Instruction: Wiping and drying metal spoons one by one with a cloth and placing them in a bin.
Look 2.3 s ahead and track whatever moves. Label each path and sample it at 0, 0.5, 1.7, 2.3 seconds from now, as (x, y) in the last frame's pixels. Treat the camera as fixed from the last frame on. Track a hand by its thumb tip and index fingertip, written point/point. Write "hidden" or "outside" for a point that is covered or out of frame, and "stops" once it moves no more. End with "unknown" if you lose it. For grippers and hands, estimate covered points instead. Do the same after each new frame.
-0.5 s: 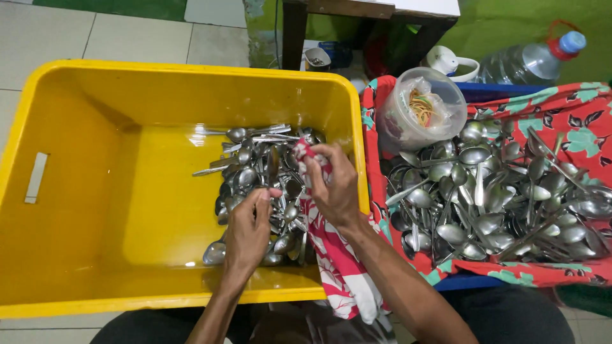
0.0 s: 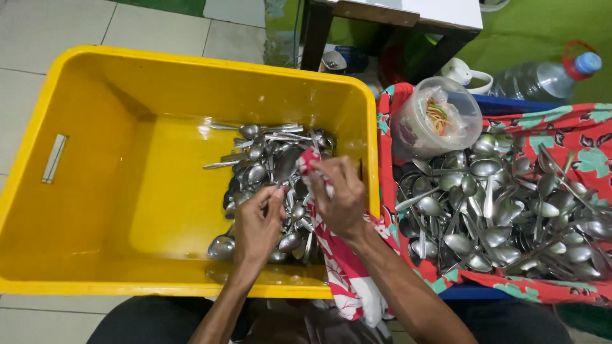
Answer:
red cloth with white flowers: (341, 254) (335, 258) (351, 272) (447, 256)
metal spoon: (282, 174) (300, 173) hidden hidden
left hand: (277, 196)/(290, 197) (295, 203)/(302, 200) outside (323, 319)/(344, 308)
right hand: (315, 171)/(312, 168) (290, 179)/(290, 174) (306, 203)/(302, 180) (548, 206)/(545, 186)

